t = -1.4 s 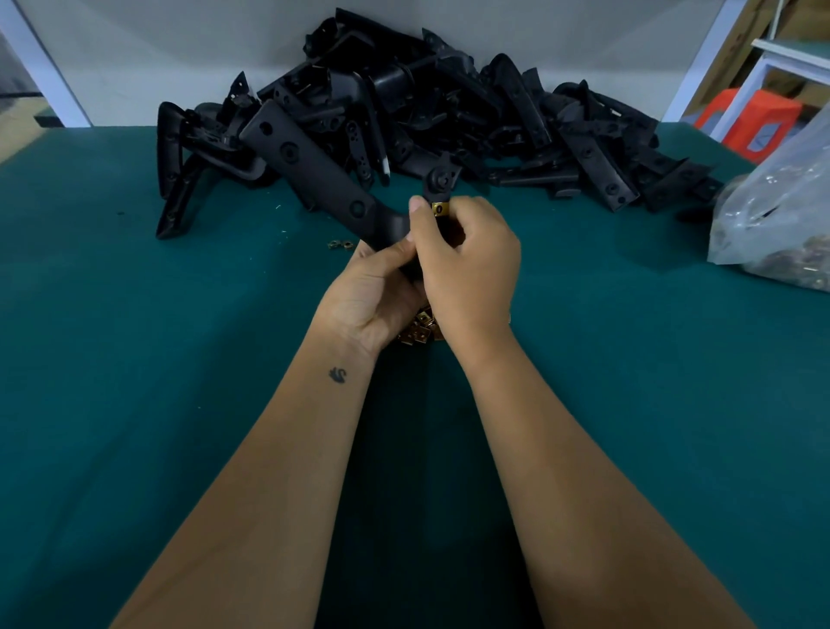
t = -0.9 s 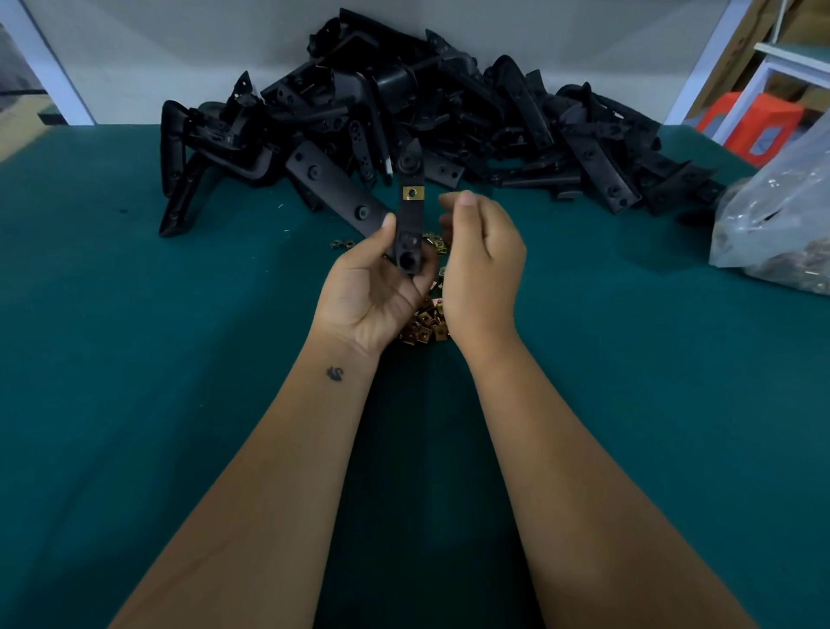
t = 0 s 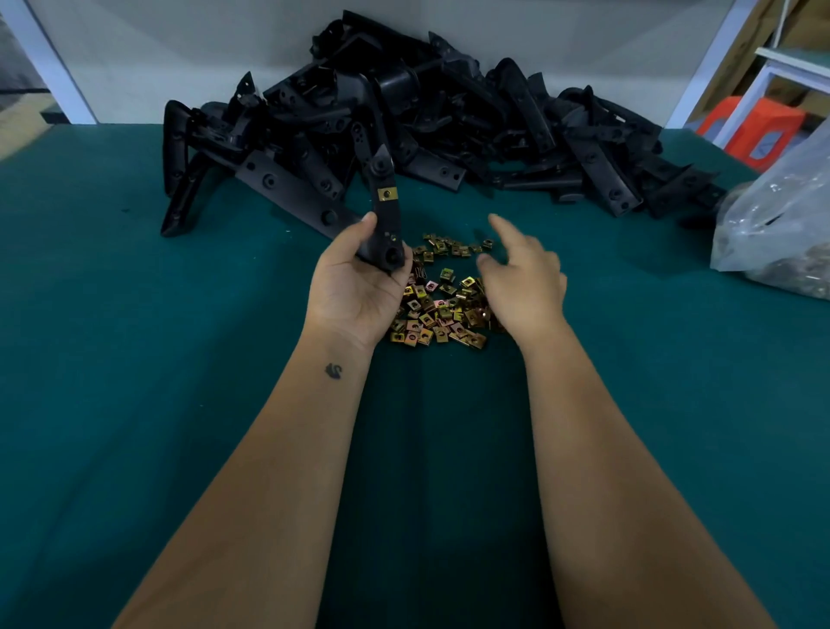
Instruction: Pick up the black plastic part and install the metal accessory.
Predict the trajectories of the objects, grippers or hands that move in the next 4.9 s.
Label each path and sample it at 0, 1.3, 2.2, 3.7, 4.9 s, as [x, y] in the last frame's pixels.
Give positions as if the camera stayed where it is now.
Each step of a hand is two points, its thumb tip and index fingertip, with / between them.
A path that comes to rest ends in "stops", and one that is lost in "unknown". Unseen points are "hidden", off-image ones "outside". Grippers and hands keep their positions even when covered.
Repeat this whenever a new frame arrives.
black plastic angled bracket: [331, 218] [347, 221] [350, 216] [359, 220] [339, 224]
small brass clip nut: [386, 195] [405, 198] [407, 193] [416, 193] [395, 183]
small brass clip nut: hidden [444, 221] [425, 231] [415, 236] [418, 226]
left hand: [382, 220]/[378, 224] [399, 223]/[396, 218] [405, 236]/[400, 214] [418, 237]/[427, 231] [390, 228]/[415, 223]
right hand: [486, 248]/[492, 213] [445, 229]/[446, 207] [430, 234]/[423, 228] [420, 236]/[414, 242] [399, 229]/[414, 234]

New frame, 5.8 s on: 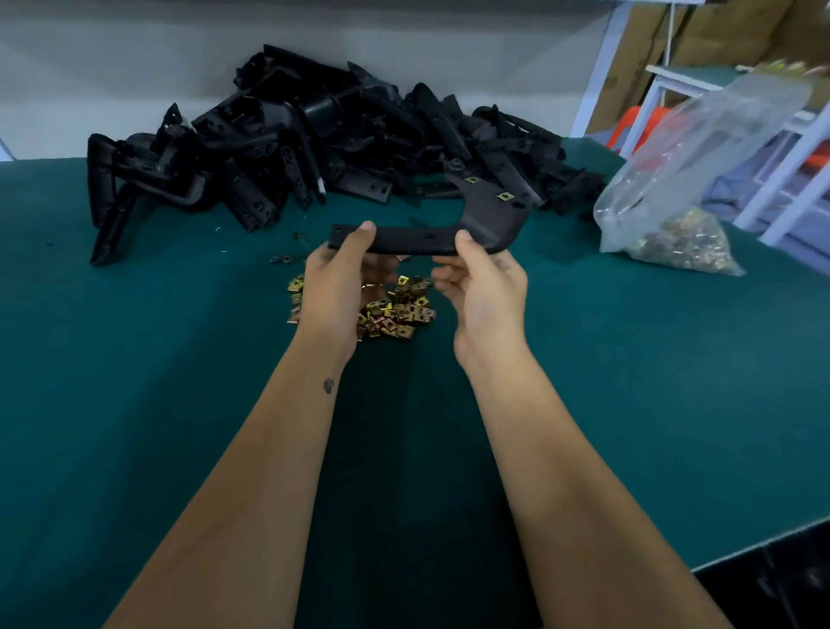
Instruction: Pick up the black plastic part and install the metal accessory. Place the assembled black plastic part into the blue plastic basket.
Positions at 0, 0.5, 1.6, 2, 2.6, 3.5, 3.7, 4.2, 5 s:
black plastic angled bracket: [441, 240] outside hidden hidden hidden hidden hidden hidden hidden
black plastic angled bracket: hidden hidden hidden hidden [508, 171] [445, 162] [427, 176] [410, 165] [227, 202]
left hand: [369, 227]/[373, 241] [825, 328]/[768, 311] outside [679, 282]/[728, 281] [388, 276]/[409, 283] [374, 250]/[395, 248] [373, 251]/[394, 247] [365, 228]/[365, 211] [265, 242]/[264, 231]
right hand: [457, 239]/[456, 248] outside unknown

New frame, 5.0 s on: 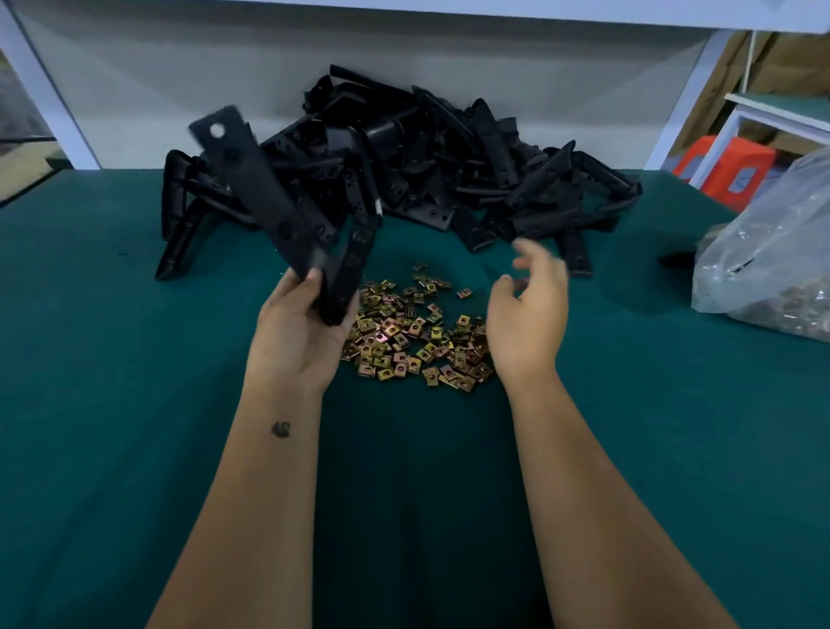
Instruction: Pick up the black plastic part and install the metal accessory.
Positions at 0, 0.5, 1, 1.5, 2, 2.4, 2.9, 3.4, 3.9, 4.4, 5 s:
black plastic angled bracket: [292, 233] [317, 244] [360, 253] [333, 260] [294, 259] [315, 251] [309, 248] [324, 256] [315, 254] stops
small brass clip nut: hidden hidden [443, 268] [413, 276] [424, 270] [413, 280] stops
left hand: [324, 273]/[324, 264] [369, 269]/[355, 279] [411, 278]/[398, 279] [398, 271]/[386, 267] [385, 282]/[341, 273] [407, 285]/[361, 268] [406, 280]/[357, 265] [400, 279]/[374, 262] [400, 275]/[366, 269] [402, 280]/[373, 268] [406, 283]/[367, 271]
right hand: [509, 275]/[519, 236] [466, 299]/[453, 294] [443, 272]/[448, 257] [416, 286]/[424, 255] [423, 284]/[433, 250] [413, 290]/[423, 256] [415, 292]/[422, 258] [422, 291]/[425, 258] [418, 286]/[415, 274] [421, 286]/[415, 276] [416, 292]/[412, 278]

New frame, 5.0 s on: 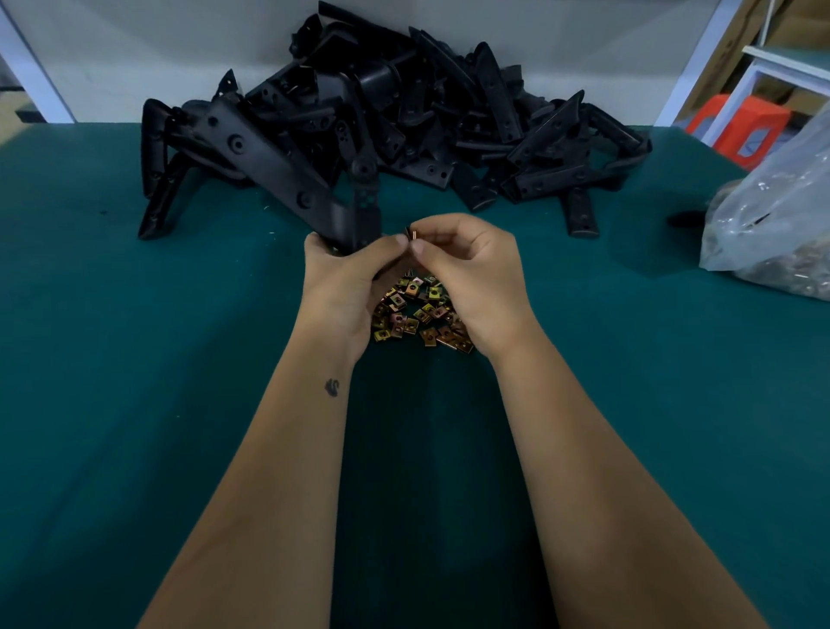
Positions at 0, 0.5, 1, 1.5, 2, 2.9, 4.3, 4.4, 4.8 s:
black plastic angled bracket: [307, 202] [310, 190] [324, 186] [287, 193] [298, 194] [327, 202] [333, 200] [333, 200] [345, 200]
small brass clip nut: [412, 235] [402, 253] hidden hidden hidden hidden hidden hidden hidden
small brass clip nut: hidden hidden hidden hidden hidden [435, 213] [417, 207] [420, 213] [421, 216]
left hand: [403, 239]/[362, 226] [395, 255]/[349, 227] [400, 259]/[355, 224] [388, 226]/[332, 224] [391, 230]/[337, 226] [413, 237]/[367, 237] [422, 241]/[374, 239] [413, 240]/[369, 238] [415, 244]/[373, 243]
right hand: [414, 248]/[410, 233] [411, 266]/[397, 250] [411, 269]/[398, 259] [488, 248]/[475, 240] [427, 222]/[411, 221] [432, 230]/[436, 213] [410, 211]/[413, 220] [390, 212]/[411, 221] [397, 213]/[415, 223]

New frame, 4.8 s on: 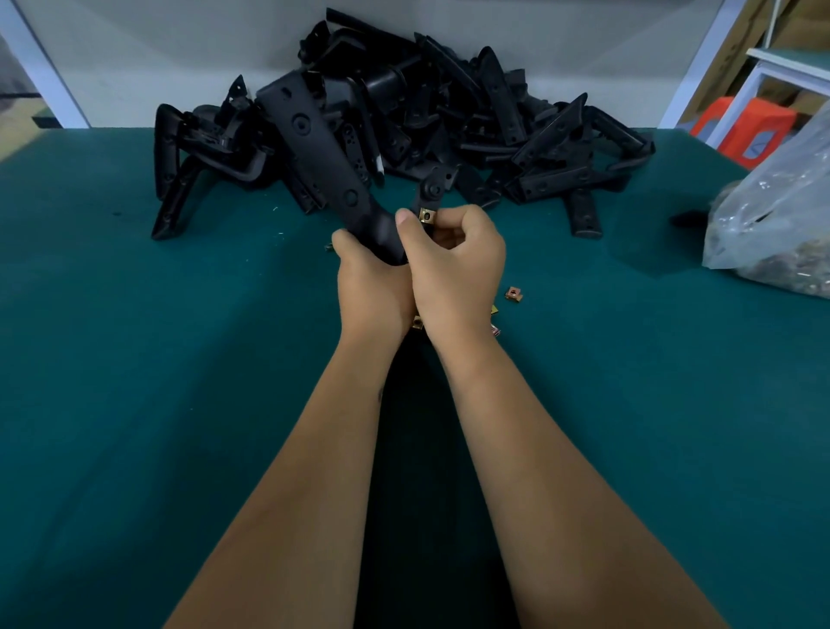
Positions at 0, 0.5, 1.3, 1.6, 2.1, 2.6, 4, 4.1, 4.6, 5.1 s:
black plastic angled bracket: [353, 200] [366, 205] [311, 213] [313, 214] [311, 216] [310, 218] [338, 205] stops
small brass clip nut: [427, 215] [442, 204] [381, 184] [383, 186] [379, 186] [378, 188] [403, 171] [411, 175] stops
left hand: [421, 243]/[380, 242] [395, 222]/[403, 217] [343, 217]/[346, 214] [343, 219]/[346, 218] [340, 220]/[343, 218] [339, 220]/[343, 221] [397, 221]/[378, 199] [400, 223]/[379, 199] [396, 230]/[376, 205] [403, 232]/[372, 190]
right hand: [404, 212]/[421, 222] [430, 199]/[433, 217] [436, 257]/[437, 240] [453, 263]/[436, 241] [481, 257]/[480, 255] [460, 258]/[442, 253] [429, 218]/[422, 205] [429, 218]/[423, 212] [426, 225]/[423, 217] [421, 220]/[428, 222]

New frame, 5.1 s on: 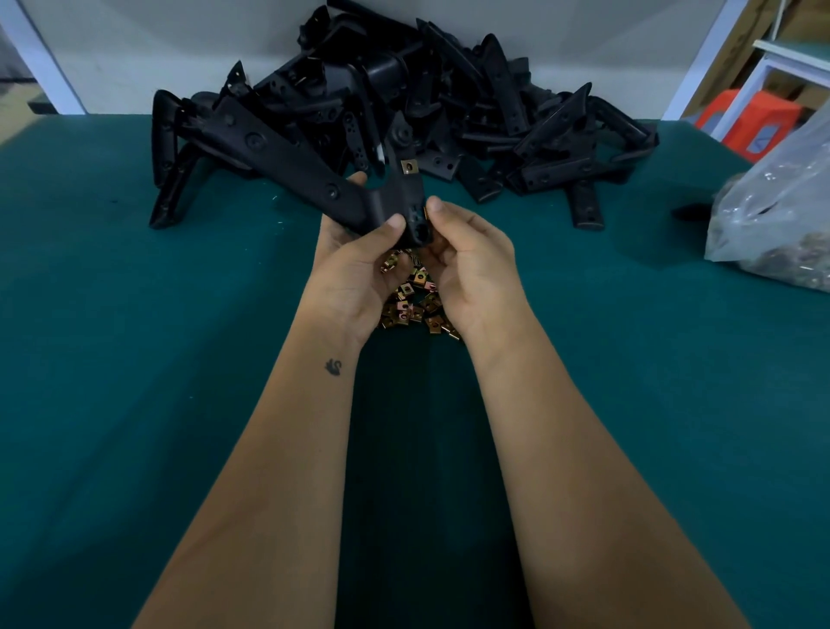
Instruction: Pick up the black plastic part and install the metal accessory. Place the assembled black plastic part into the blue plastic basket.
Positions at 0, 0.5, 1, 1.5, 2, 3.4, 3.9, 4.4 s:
black plastic angled bracket: [337, 195] [328, 199] [329, 200] [339, 211] [406, 214] outside hidden hidden
small brass clip nut: [410, 166] [395, 157] [398, 159] [397, 156] [455, 144] hidden hidden hidden
small brass clip nut: [427, 210] [423, 201] [417, 202] [423, 195] [488, 178] hidden hidden hidden
left hand: [403, 221]/[373, 178] [401, 215]/[382, 176] [393, 217]/[388, 184] [375, 209]/[369, 199] [383, 206]/[384, 194] outside outside outside
right hand: [423, 209]/[429, 211] [391, 212]/[423, 197] [398, 211]/[419, 200] [412, 209]/[419, 198] [445, 213]/[446, 208] outside unknown

